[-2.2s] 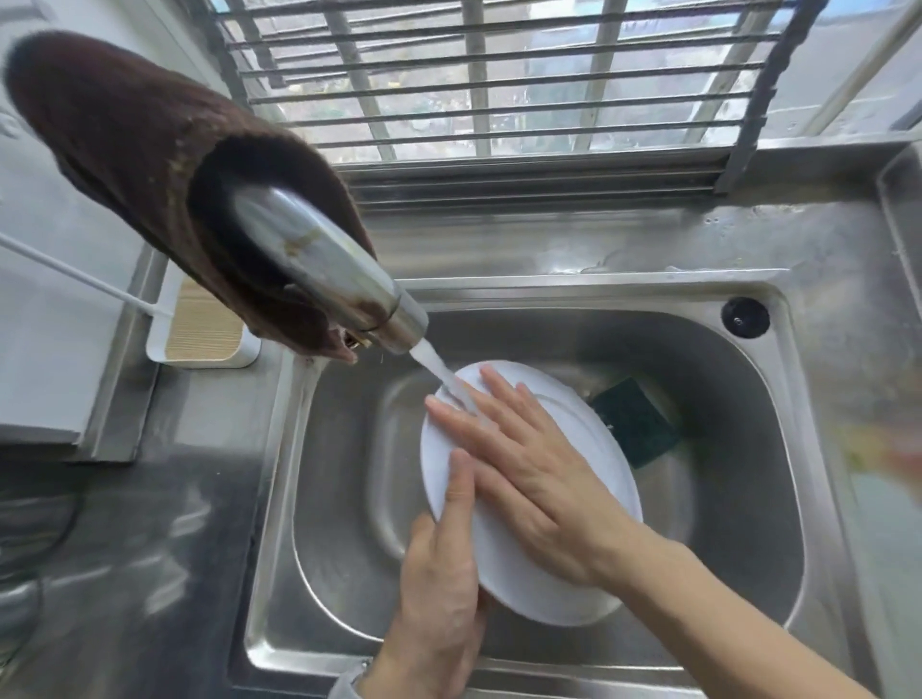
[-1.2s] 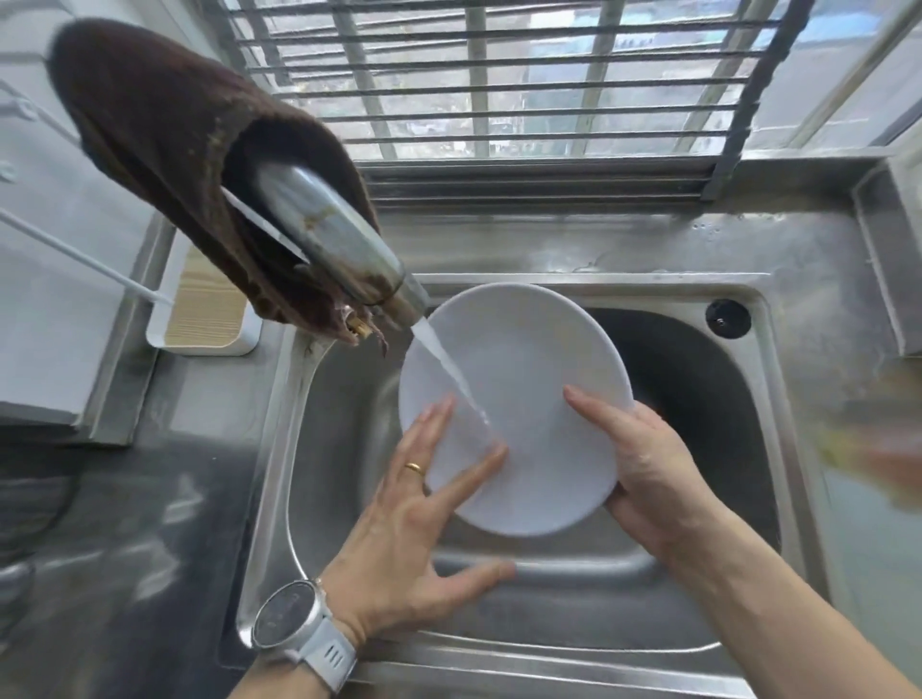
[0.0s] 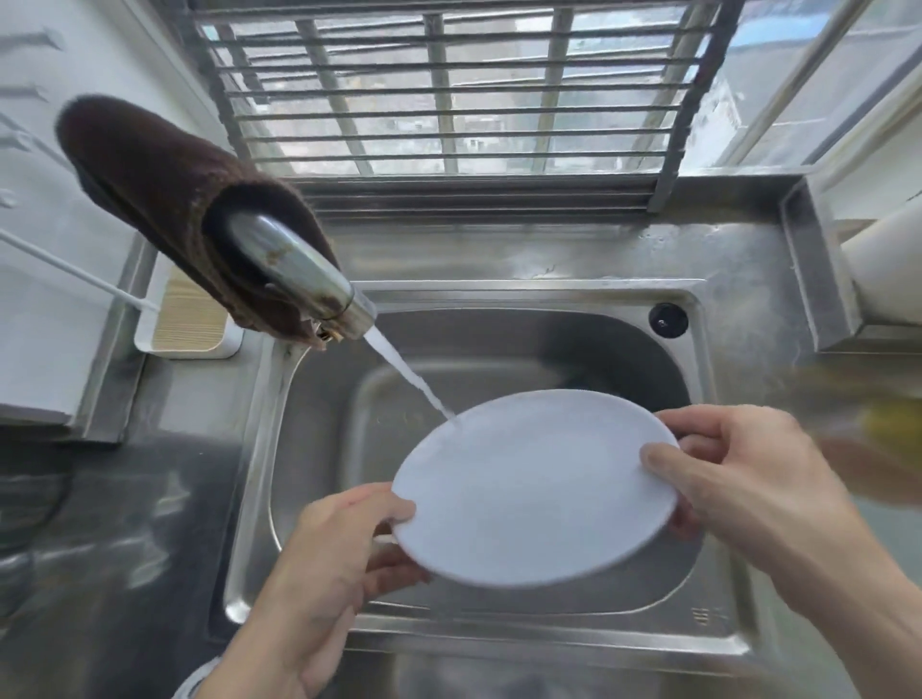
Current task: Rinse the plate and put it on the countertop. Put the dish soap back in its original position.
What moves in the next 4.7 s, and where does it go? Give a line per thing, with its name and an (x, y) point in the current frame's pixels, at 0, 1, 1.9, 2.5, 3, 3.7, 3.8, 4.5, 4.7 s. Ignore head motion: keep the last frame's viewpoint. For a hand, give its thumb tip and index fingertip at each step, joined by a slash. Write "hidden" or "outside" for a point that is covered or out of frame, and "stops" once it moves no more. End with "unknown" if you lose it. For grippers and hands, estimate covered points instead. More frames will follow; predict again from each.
white round plate: (534, 487) (874, 633) outside outside stops
yellow dish soap jug with orange pump: (886, 440) (886, 440) (886, 440) outside (907, 361) (823, 190) (830, 195) (879, 182) (879, 182)
left hand: (407, 519)/(433, 525) (756, 661)/(766, 624) (916, 641)/(891, 614) outside outside outside outside (738, 286)/(730, 263) (521, 488)/(535, 486)
right hand: (660, 458)/(628, 452) outside outside outside outside outside (918, 209)/outside (779, 379)/(859, 338) (572, 429)/(600, 396)

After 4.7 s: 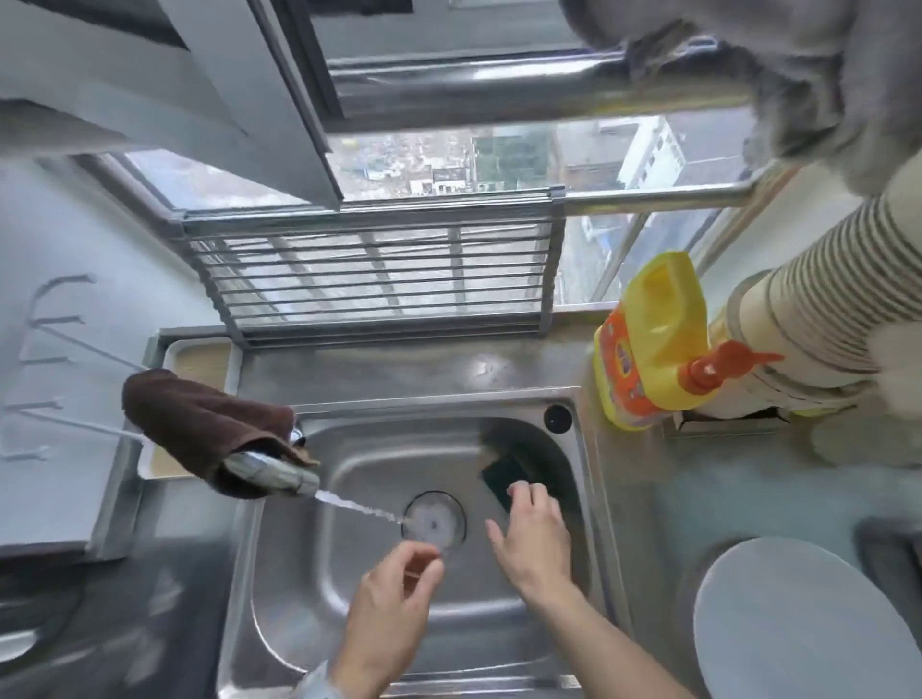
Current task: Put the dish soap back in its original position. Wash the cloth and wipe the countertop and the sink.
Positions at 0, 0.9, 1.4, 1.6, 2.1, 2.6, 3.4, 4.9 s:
green sponge: (506, 477) (501, 363) (524, 363) stops
dark brown cloth: (209, 429) (209, 429) (209, 429) (225, 422) (66, 465) (380, 556) (385, 555) (393, 528)
left hand: (441, 571)/(449, 569) (382, 566)/(386, 560) (248, 508)/(292, 510) (167, 453)/(253, 452) outside (299, 595)/(300, 581) (352, 520)/(380, 551) (380, 537)/(378, 533)
right hand: (487, 513)/(510, 482) (529, 375)/(505, 353) (336, 373)/(347, 393) (221, 375)/(256, 436) (112, 331)/(119, 294) (434, 501)/(442, 474) (389, 517)/(418, 509) (392, 545)/(400, 528)

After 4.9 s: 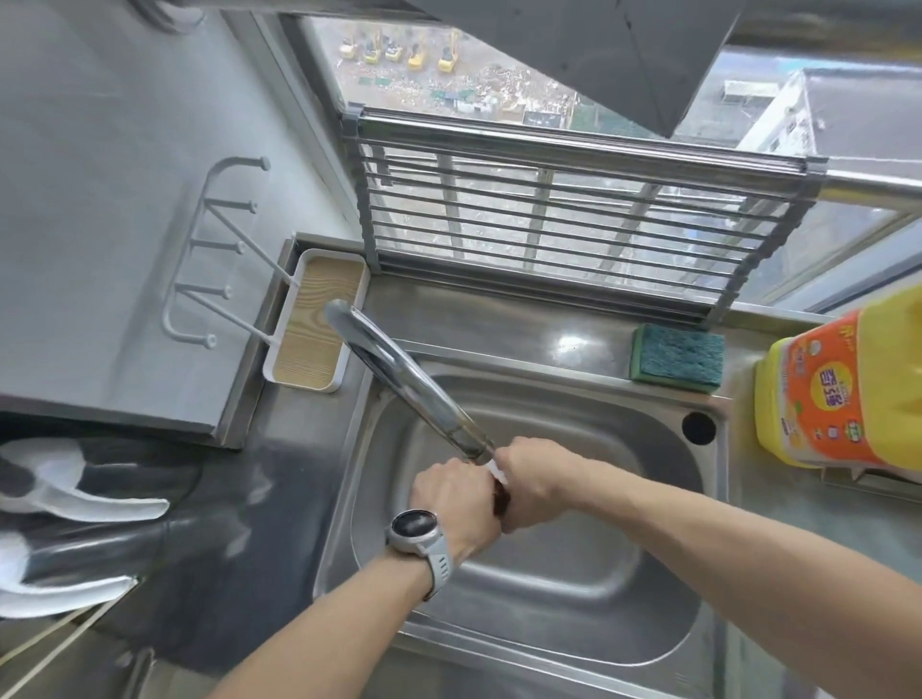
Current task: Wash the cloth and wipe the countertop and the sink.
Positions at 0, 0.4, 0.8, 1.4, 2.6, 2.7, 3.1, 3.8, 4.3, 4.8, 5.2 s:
dark brown cloth: (500, 494) (505, 494) (509, 495) (517, 495) (525, 506) (521, 504) (555, 539) (578, 552) (755, 553) (797, 523) (803, 562)
left hand: (490, 502)/(484, 495) (523, 533)/(518, 519) (529, 538)/(500, 521) (489, 521)/(483, 485) (426, 396)/(439, 402) (452, 417)/(471, 430) (550, 488)/(560, 510) (557, 496)/(558, 521) (735, 533)/(701, 508) (790, 552)/(810, 523) (791, 594)/(824, 563)
right hand: (504, 514)/(515, 499) (513, 492)/(520, 483) (499, 485)/(506, 481) (529, 501)/(519, 469) (516, 497)/(511, 477) (517, 492)/(511, 478) (558, 481)/(542, 523) (585, 494)/(571, 536) (805, 567)/(820, 555) outside outside

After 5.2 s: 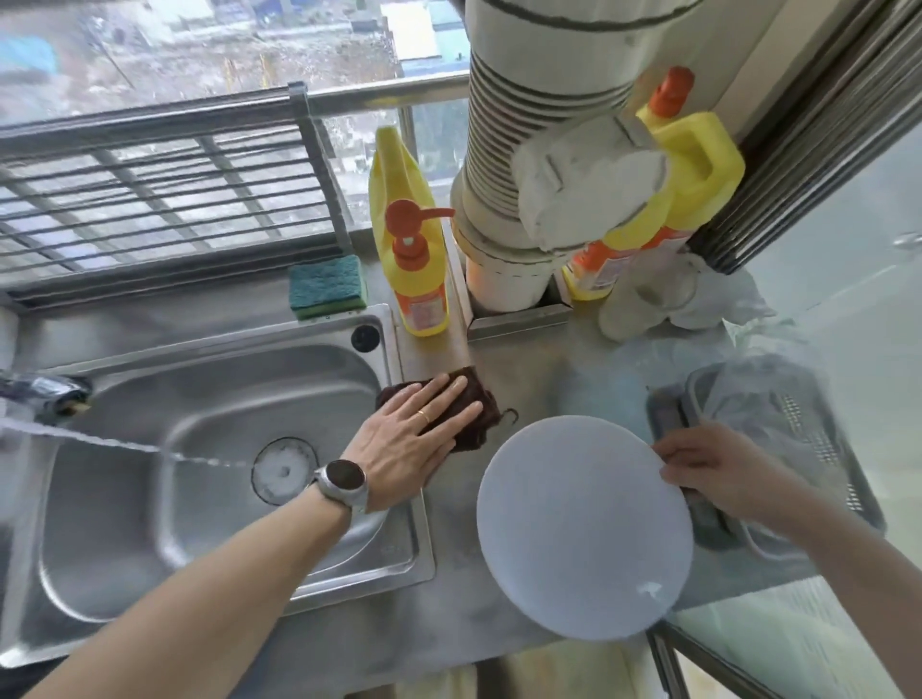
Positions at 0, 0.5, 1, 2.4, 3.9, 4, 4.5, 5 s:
white round plate: (585, 527) (681, 438) (758, 399) (647, 436) (572, 403) stops
dark brown cloth: (449, 408) (518, 572) (547, 375) (555, 537) (239, 642) (193, 654) outside outside
left hand: (449, 437)/(470, 402) (502, 629)/(544, 566) (563, 407)/(577, 364) (551, 579)/(585, 529) (251, 686)/(265, 623) (198, 697)/(216, 633) outside outside
right hand: (669, 477)/(650, 474) (808, 491)/(805, 469) (906, 505)/(866, 466) (748, 514)/(741, 496) outside/(217, 666) outside/(166, 678) outside outside

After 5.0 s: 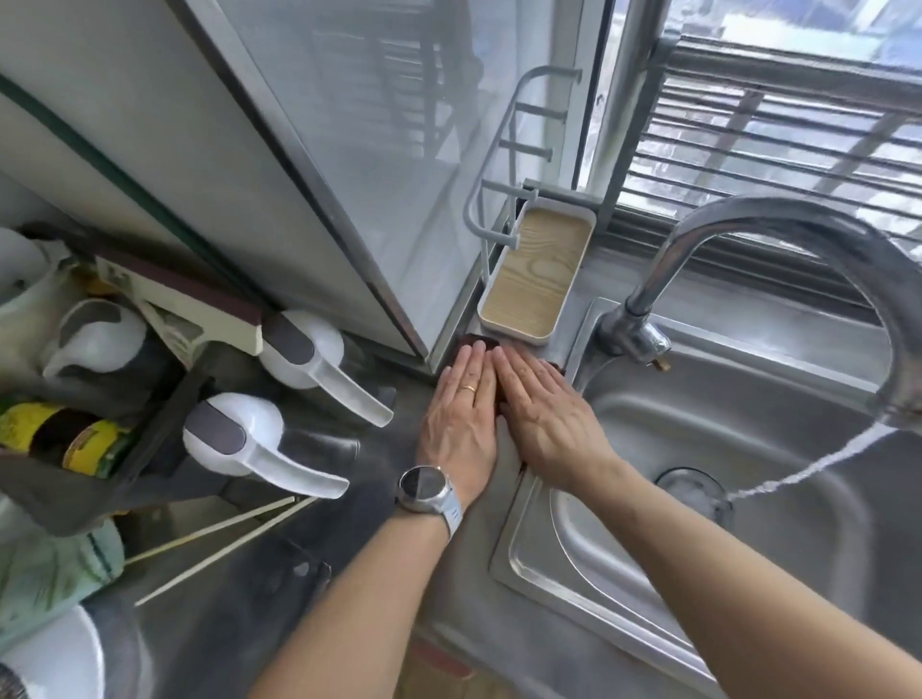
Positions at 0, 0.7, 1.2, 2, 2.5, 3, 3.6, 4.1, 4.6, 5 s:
dark brown cloth: (487, 360) (512, 566) outside outside (772, 302) (665, 278) (870, 345) (651, 613) (605, 354) (566, 534)
left hand: (482, 406)/(482, 360) (500, 629)/(493, 564) outside outside outside outside/(911, 259) outside (569, 548)/(559, 512) (507, 538)/(500, 506) (514, 537)/(505, 495)
right hand: (510, 405)/(505, 353) (535, 643)/(525, 561) outside outside (757, 340)/(763, 288) (680, 309)/(667, 267) (888, 386)/(887, 337) (653, 606)/(639, 602) (604, 358)/(632, 374) (572, 546)/(568, 547)

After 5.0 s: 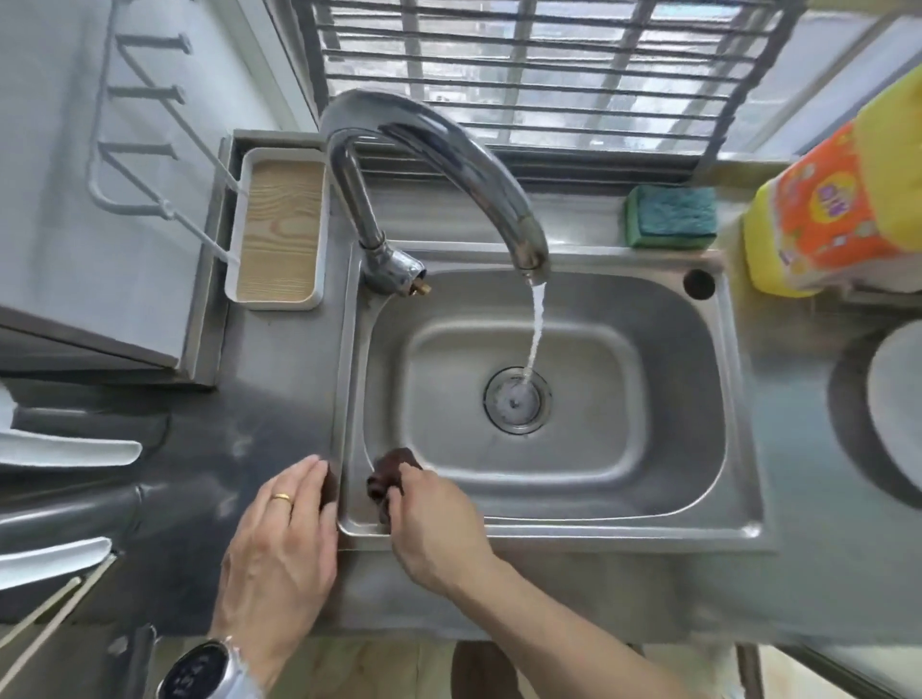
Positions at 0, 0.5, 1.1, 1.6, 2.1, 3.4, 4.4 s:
dark brown cloth: (390, 477) (669, 478) (690, 435) (549, 296) (540, 288) (544, 495) (524, 450)
left hand: (329, 505)/(318, 468) (409, 448)/(388, 471) (476, 485)/(455, 504) (471, 488)/(458, 502) (470, 487)/(455, 502) (457, 474)/(446, 479) (429, 459)/(419, 478)
right hand: (394, 486)/(400, 486) (668, 501)/(681, 514) (722, 461)/(731, 469) (600, 300)/(587, 302) (577, 296)/(556, 302) (539, 494)/(538, 508) (566, 477)/(570, 477)

